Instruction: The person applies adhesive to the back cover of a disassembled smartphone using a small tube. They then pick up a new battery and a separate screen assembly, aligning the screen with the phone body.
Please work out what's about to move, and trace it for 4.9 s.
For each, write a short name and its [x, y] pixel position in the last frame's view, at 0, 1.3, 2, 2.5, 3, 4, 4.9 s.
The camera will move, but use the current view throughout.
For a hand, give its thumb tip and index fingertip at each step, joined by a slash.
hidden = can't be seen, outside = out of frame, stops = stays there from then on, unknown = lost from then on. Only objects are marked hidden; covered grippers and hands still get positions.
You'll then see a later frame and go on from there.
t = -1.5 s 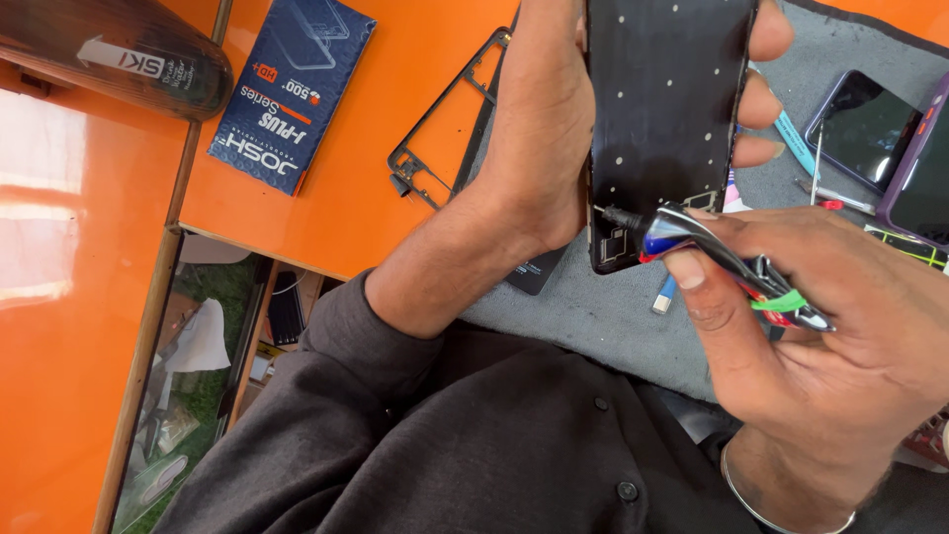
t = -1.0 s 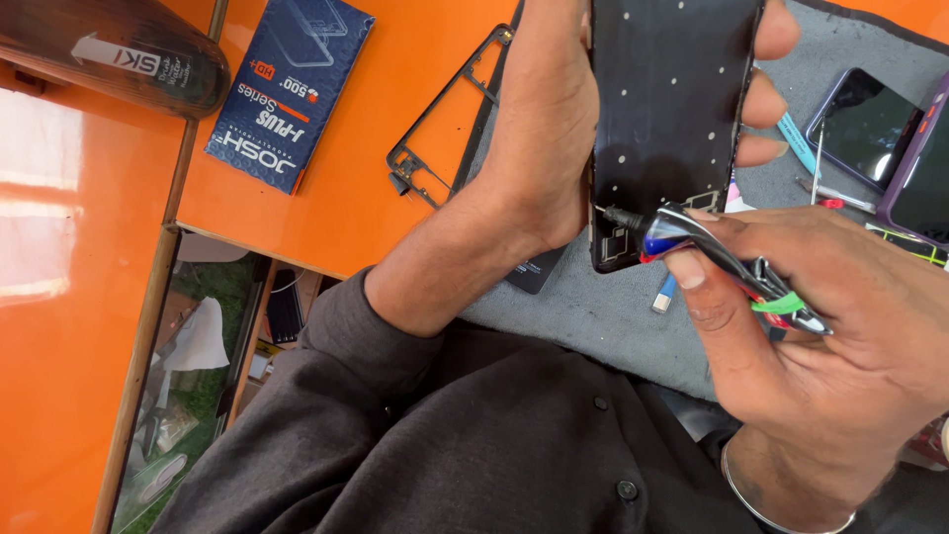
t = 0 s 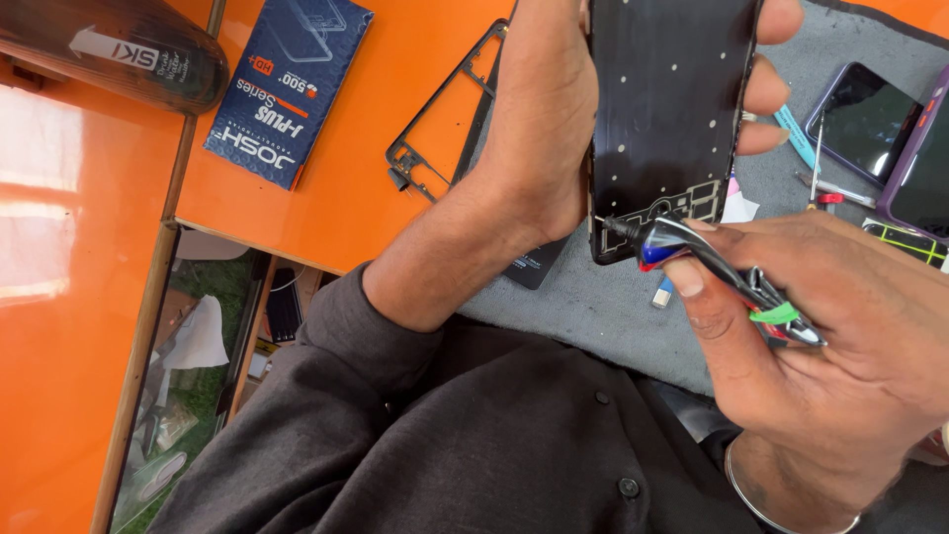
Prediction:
black phone body with white dots: [669, 101] [660, 96] [654, 93] [645, 87] [650, 83] [660, 91] [620, 161]
small adhesive tube: [716, 270] [703, 290] [701, 290] [694, 363] [758, 312] [716, 294] [794, 331]
left hand: outside/[741, 1] outside outside outside outside outside [552, 51]/[684, 90]
right hand: [659, 244]/[706, 228] [656, 268]/[702, 249] [654, 271]/[702, 255] [643, 344]/[677, 313] [702, 296]/[739, 266] [654, 273]/[703, 250] [803, 323]/[800, 311]

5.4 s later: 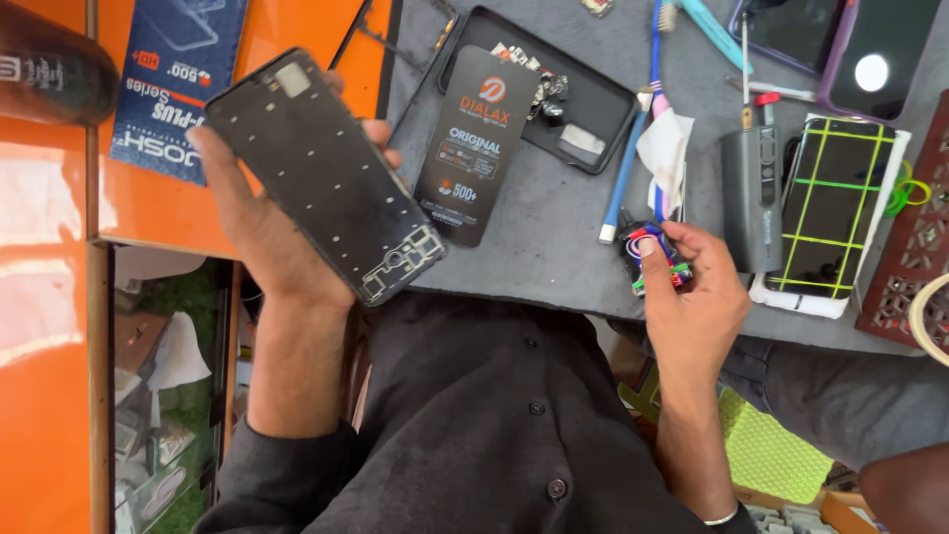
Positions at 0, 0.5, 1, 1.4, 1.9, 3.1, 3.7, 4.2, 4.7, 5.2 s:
black phone body with white dots: [326, 178] [305, 176] [335, 175] [323, 186] [352, 149] [479, 239] [486, 214] [481, 172] [478, 182] [476, 187]
Dialax screen assembly with green back: [474, 144] [474, 144] [474, 144] [465, 141] [500, 134] [721, 189] [732, 190] [777, 196] [809, 172] [870, 179]
left hand: [175, 123]/[325, 80] [175, 158]/[296, 104] [187, 111]/[347, 84] [159, 118]/[327, 80] [200, 85]/[367, 50] [421, 115]/[530, 189] [411, 90]/[539, 155] [382, 79]/[495, 93] [384, 103]/[483, 116] [384, 106]/[479, 125]
right hand: [645, 241]/[668, 225] [664, 242]/[682, 249] [557, 267]/[578, 255] [446, 172]/[524, 99] [459, 162]/[545, 78] [795, 211]/[732, 136] [767, 173]/[758, 129] [873, 182]/[847, 164] [909, 157]/[881, 141] [935, 166]/[920, 161]

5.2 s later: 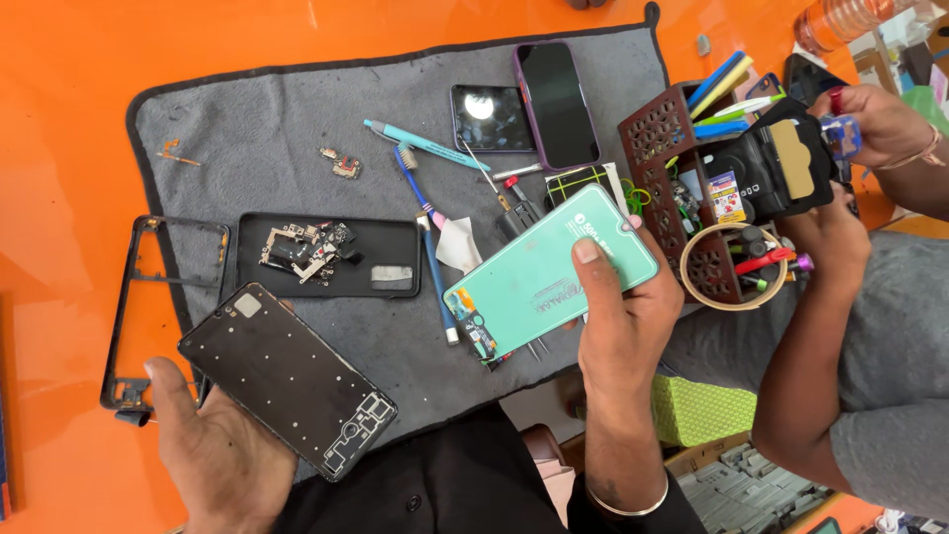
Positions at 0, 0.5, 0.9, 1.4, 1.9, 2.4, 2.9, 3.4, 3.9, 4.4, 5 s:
black phone body with white dots: [288, 380] [238, 343] [184, 325] [223, 360] [276, 373] [294, 416] [305, 391] [239, 388] [138, 423] [244, 412] [246, 437]
Dialax screen assembly with green back: [552, 274] [556, 240] [534, 221] [476, 249] [484, 258] [512, 250] [510, 260] [474, 267] [450, 307] [346, 336] [351, 361]
left hand: [143, 368]/[269, 318] [15, 410]/[185, 306] outside/[94, 303] [5, 467]/[142, 342] [76, 477]/[220, 358] [144, 422]/[256, 433] [245, 395]/[309, 392] [103, 401]/[269, 322] [7, 525]/[169, 297] [287, 511]/[213, 314] outside/[179, 349]
right hand: [587, 244]/[583, 237] [617, 238]/[605, 212] [545, 266]/[532, 247] [516, 276]/[502, 253] [523, 305]/[489, 265] [522, 324]/[508, 280] [610, 282]/[492, 278] [569, 264]/[435, 252] [515, 346]/[419, 248] [393, 469]/[410, 314] [382, 478]/[420, 341]

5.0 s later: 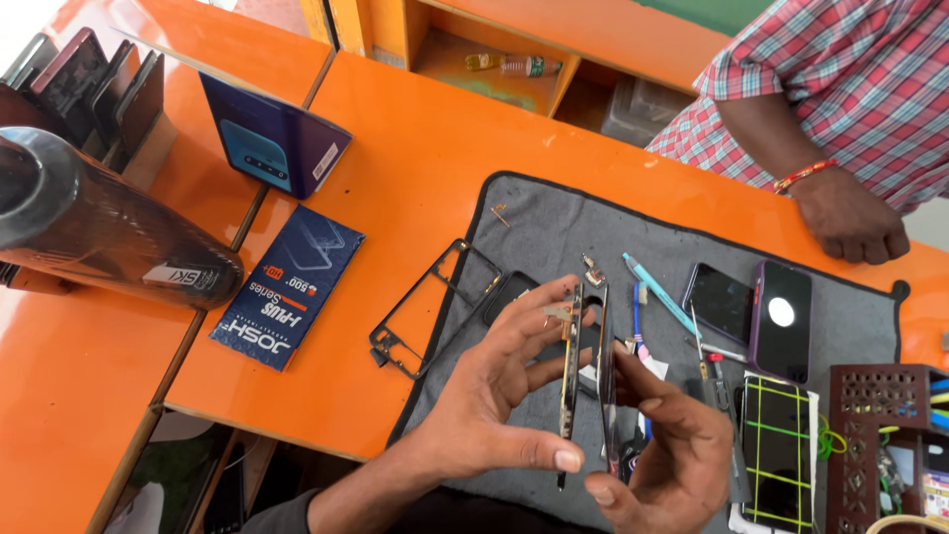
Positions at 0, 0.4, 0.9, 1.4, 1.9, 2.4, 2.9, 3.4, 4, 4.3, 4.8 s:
Dialax screen assembly with green back: [607, 383] [605, 382] [599, 385] [588, 384] [581, 386] [584, 384] [579, 387] [581, 399] [574, 382] stops
left hand: [572, 467]/[566, 311] [562, 464]/[574, 310] [557, 469]/[565, 326] [553, 478]/[553, 331] [559, 476]/[581, 328] [560, 473]/[572, 340] [550, 484]/[569, 337] [546, 481]/[564, 350] [537, 379]/[537, 294] [517, 362]/[530, 296] [516, 361]/[539, 296]
right hand: [590, 472]/[659, 400] [591, 468]/[654, 398] [582, 470]/[651, 383] [564, 476]/[615, 379] [561, 477]/[592, 385] [553, 471]/[591, 393] [563, 475]/[585, 392] [558, 482]/[575, 396] [542, 450]/[557, 380] [536, 448]/[545, 384] [539, 449]/[553, 387]

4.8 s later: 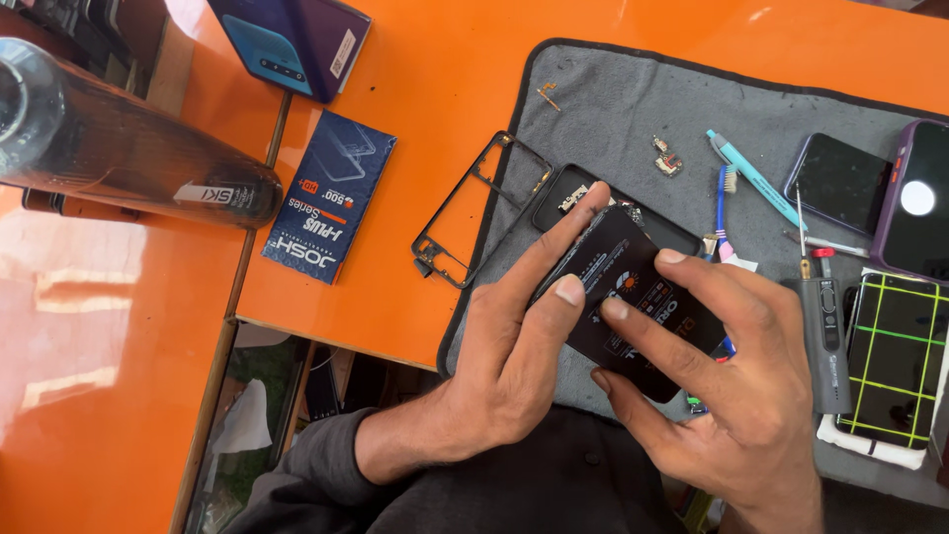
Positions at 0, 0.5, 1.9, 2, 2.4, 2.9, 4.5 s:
black phone body with white dots: [623, 297] [634, 289] [631, 231] [635, 231] [633, 234] [629, 242] hidden
Dialax screen assembly with green back: [638, 303] [640, 294] [630, 233] [634, 235] [632, 238] [628, 246] hidden
left hand: [560, 282]/[592, 196] [552, 264]/[583, 186] [513, 190]/[545, 136] [517, 190]/[548, 136] [524, 186]/[559, 129] [520, 189]/[559, 132] [760, 531]/outside
right hand: [597, 378]/[612, 311] [611, 379]/[638, 297] [735, 340]/[713, 283] [717, 342]/[705, 284] [700, 335]/[705, 282] [881, 328]/[871, 301] [804, 505]/[823, 482]

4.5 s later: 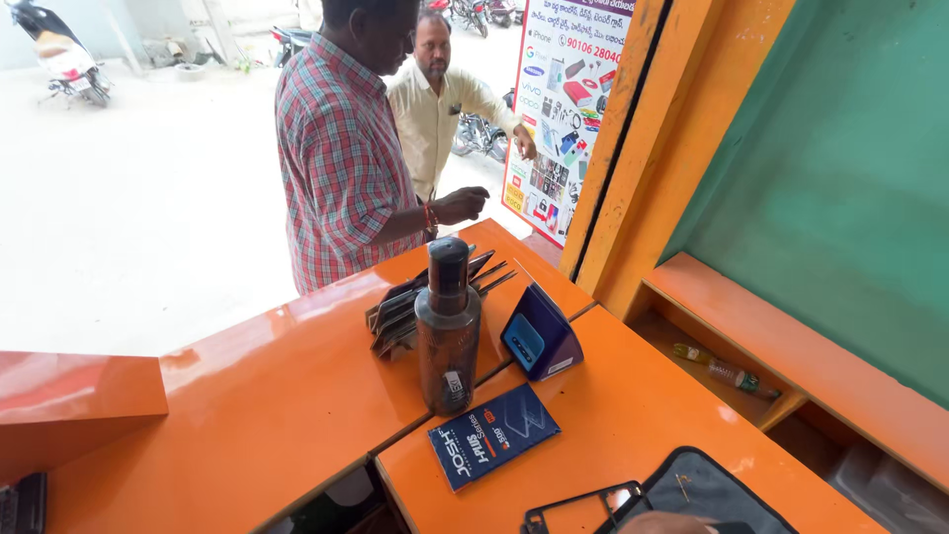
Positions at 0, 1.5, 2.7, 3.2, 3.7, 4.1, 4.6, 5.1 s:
Dialax screen assembly with green back: hidden [590, 345] [586, 325] [559, 283] [561, 260] stops
phone wrapped in green rubber bands: hidden [873, 284] outside [948, 157] [818, 172] [811, 171] [828, 174] [848, 175]
left hand: [694, 494]/[713, 510] [519, 274]/[562, 261] [506, 261]/[553, 249] [474, 227]/[522, 224] [479, 202]/[526, 200] [477, 202]/[524, 190] stops
right hand: [716, 456]/[725, 432] [843, 323]/[904, 291] outside [943, 201]/[917, 105] [906, 174]/[805, 127] [897, 183]/[781, 112] [909, 192]/[807, 113] [932, 190]/[818, 110]

